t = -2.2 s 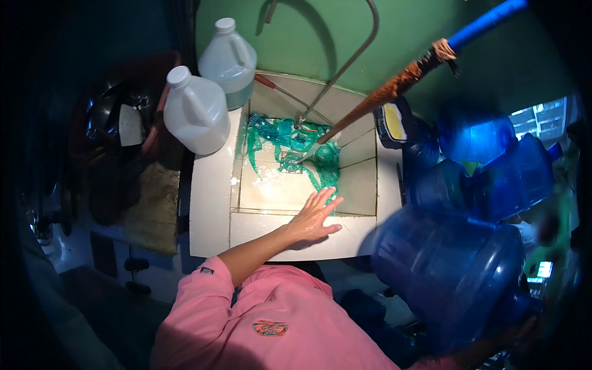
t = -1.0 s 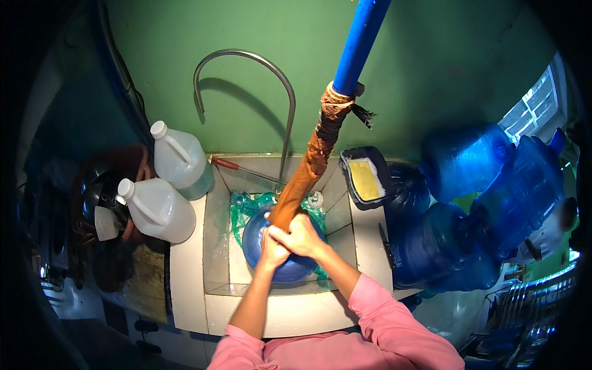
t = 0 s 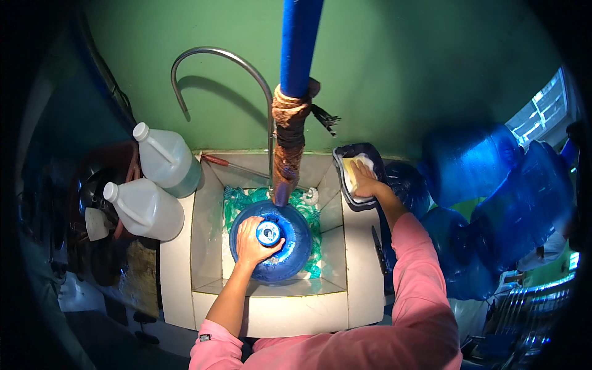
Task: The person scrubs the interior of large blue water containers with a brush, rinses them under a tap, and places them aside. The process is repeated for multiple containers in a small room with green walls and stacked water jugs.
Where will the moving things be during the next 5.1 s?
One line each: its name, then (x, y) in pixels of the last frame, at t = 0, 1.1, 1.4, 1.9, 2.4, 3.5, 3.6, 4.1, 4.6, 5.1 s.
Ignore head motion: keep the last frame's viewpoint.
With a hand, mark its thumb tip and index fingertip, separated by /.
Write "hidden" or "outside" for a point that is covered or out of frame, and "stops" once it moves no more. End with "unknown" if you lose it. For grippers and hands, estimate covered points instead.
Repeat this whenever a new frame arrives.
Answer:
large blue water jug: (271, 243) (273, 249) (279, 251) (271, 250) (274, 252) (266, 245) (266, 245) (251, 251) (216, 250) (266, 240)
yellow sponge: (352, 173) (307, 237) (302, 221) hidden hidden hidden hidden (301, 265) (321, 268) (356, 179)
small blue jug cap: (268, 233) (294, 245) (300, 253) (279, 252) (281, 258) (267, 238) (270, 240) (210, 244) (77, 249) (263, 222)
left hand: (281, 240)/(262, 220) (309, 251)/(299, 229) (300, 267)/(300, 247) (284, 266)/(283, 245) (279, 267)/(282, 247) (283, 237)/(261, 220) (286, 242)/(265, 222) (236, 241)/(219, 228) (83, 245)/(92, 231) (282, 226)/(265, 213)
right hand: (353, 194)/(352, 160) (295, 242)/(295, 225) (304, 224)/(303, 215) (305, 230)/(300, 233) (303, 230)/(295, 234) (304, 240)/(297, 241) (306, 238)/(298, 240) (293, 265)/(308, 247) (328, 238)/(312, 238) (276, 209)/(284, 195)

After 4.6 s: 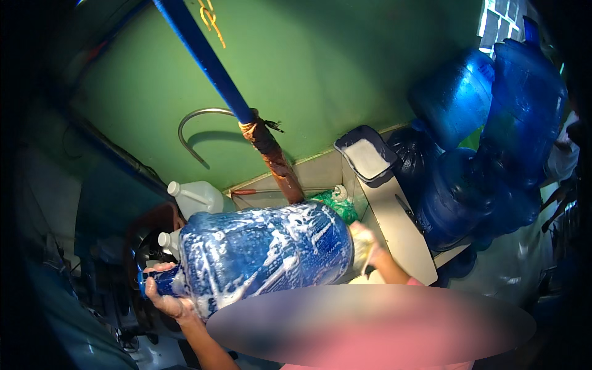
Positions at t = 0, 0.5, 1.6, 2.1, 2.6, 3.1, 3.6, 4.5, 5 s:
large blue water jug: (259, 254) (303, 239) (309, 242) (316, 232) (315, 234) (312, 235) (311, 240) stops
yellow sponge: (361, 248) (363, 159) stops
blue hose with brown cloth sleeve: (272, 155) (272, 155) (257, 187) (296, 172) (294, 155) (294, 155) (294, 155) (297, 162) (295, 162)
small blue jug cap: (145, 283) (292, 226) hidden (320, 214) (318, 220) (312, 222) hidden hidden (344, 268)
left hand: (150, 278)/(155, 268) (313, 223)/(295, 218) (280, 245)/(293, 243) (274, 242)/(287, 239) (273, 244)/(286, 245) (282, 220)/(285, 216) (327, 227)/(308, 219) (331, 219)/(314, 210) (311, 224)/(294, 207)
right hand: (357, 219)/(343, 224) (302, 210)/(308, 198) (263, 230)/(262, 225) (325, 238)/(323, 233) (290, 199)/(289, 197) (302, 205)/(301, 200) (297, 222)/(305, 219) (342, 183)/(341, 185) (306, 226)/(307, 213)

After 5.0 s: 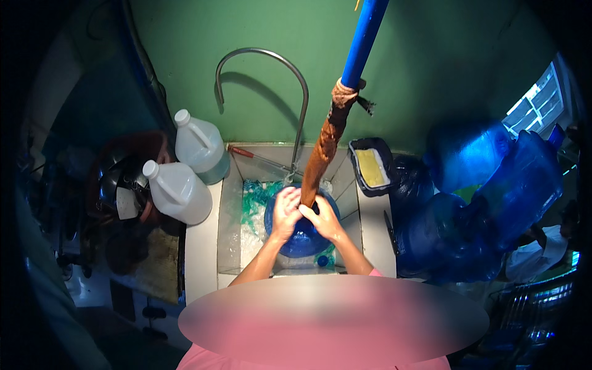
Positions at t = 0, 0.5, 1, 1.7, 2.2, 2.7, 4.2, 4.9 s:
large blue water jug: (302, 227) (299, 226) (293, 228) (300, 224) (293, 231) (293, 228) (295, 232) (294, 207)
blue hose with brown cloth sleeve: (327, 143) (323, 135) (318, 134) (314, 133) (315, 135) (317, 135) (314, 137) (334, 118)
left hand: (306, 208)/(293, 186) (315, 188)/(313, 180) (309, 188)/(304, 180) (303, 193)/(302, 181) (304, 196)/(301, 187) (301, 193)/(300, 182) (280, 162)/(276, 151) (236, 208)/(239, 189)
right hand: (300, 208)/(304, 197) (282, 202)/(286, 188) (281, 199)/(286, 191) (279, 197)/(287, 183) (280, 205)/(282, 196) (283, 197)/(287, 192) (293, 213)/(299, 200) (451, 214)/(440, 196)

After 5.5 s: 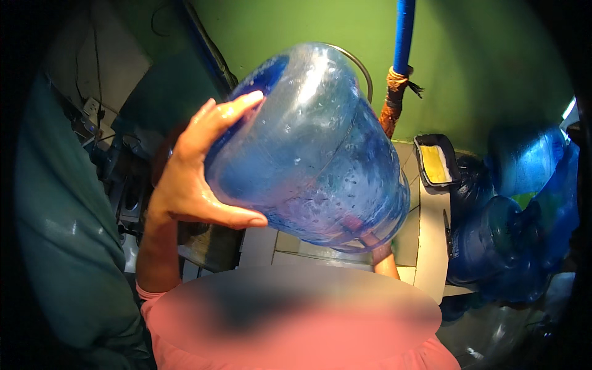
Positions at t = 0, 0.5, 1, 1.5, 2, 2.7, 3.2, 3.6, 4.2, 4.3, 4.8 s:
large blue water jug: (310, 153) (306, 140) (299, 139) (295, 136) (310, 172) (379, 222) (363, 211) (366, 211) (359, 212) (358, 212) (354, 215)
blue hose with brown cloth sleeve: (391, 111) (391, 111) (391, 111) (391, 111) (391, 111) (391, 111) (380, 120) (382, 130) (372, 122) (372, 124) (377, 125)
left hand: (257, 218)/(256, 105) (254, 232)/(276, 70) (232, 243)/(270, 66) (230, 249)/(270, 67) (268, 317)/(310, 148) (363, 175)/(353, 158) (345, 116)/(356, 109) (365, 155)/(368, 148) (380, 156)/(374, 164) (376, 158)/(372, 163) (376, 169)/(367, 167)
right hand: (394, 204)/(375, 194) (373, 197)/(355, 188) (364, 200)/(347, 192) (358, 201)/(342, 195) (347, 209)/(330, 206) (377, 202)/(390, 196) (347, 184)/(359, 174) (352, 183)/(365, 173) (340, 185)/(349, 180) (341, 185)/(346, 180) (346, 188)/(352, 183)

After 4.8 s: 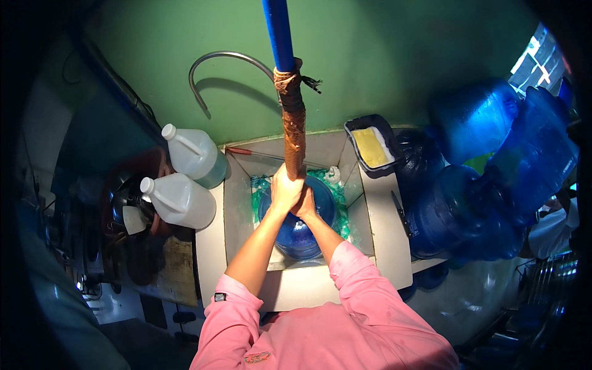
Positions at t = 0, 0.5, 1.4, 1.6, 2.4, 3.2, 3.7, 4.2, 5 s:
large blue water jug: (297, 218) (298, 215) (305, 213) (305, 212) (304, 212) (305, 231) (334, 219) (294, 211) (191, 264)
left hand: (306, 169)/(296, 168) (302, 174)/(296, 165) (313, 182)/(306, 168) (313, 185)/(309, 169) (314, 184)/(309, 172) (307, 175)/(300, 174) (272, 234)/(260, 211) (221, 253)/(210, 211) (189, 330)/(131, 268)
right hand: (282, 193)/(287, 186) (287, 184)/(292, 177) (298, 182)/(305, 177) (297, 182)/(306, 176) (298, 181)/(302, 176) (304, 201)/(307, 189) (452, 185)/(445, 155) (428, 164)/(407, 155) (251, 236)/(243, 245)

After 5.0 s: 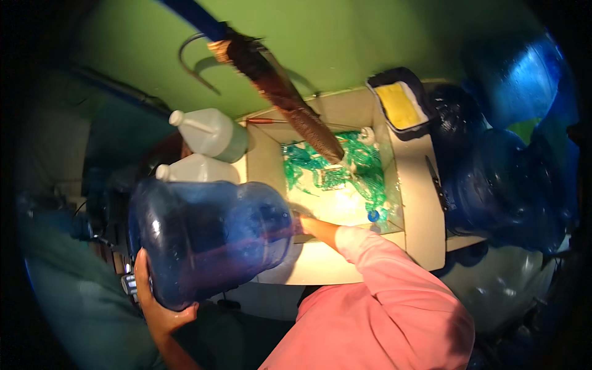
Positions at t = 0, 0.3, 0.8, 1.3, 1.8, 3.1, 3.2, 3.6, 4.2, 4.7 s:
large blue water jug: (211, 240) (208, 237) (206, 234) (210, 229) (205, 239) (191, 241) (189, 240) (188, 240) (184, 241) (211, 245)
small blue jug cap: (374, 216) (374, 216) (363, 210) (353, 205) (329, 169) (336, 167) (337, 167) (340, 165) (341, 164) hidden
left hand: (195, 305)/(142, 252) (195, 306)/(141, 259) (196, 306)/(139, 268) (207, 302)/(141, 262) (199, 304)/(144, 265) (200, 308)/(146, 265) (201, 307)/(146, 266) (201, 308)/(147, 265) (203, 308)/(148, 265) (217, 308)/(155, 272)
right hand: (279, 206)/(273, 215) (324, 218)/(332, 215) (369, 219)/(369, 219) (347, 207)/(351, 204) (328, 161)/(326, 164) (341, 160)/(341, 158) (341, 159)/(341, 157) (349, 154)/(344, 159) (341, 156)/(339, 159) (281, 205)/(278, 214)

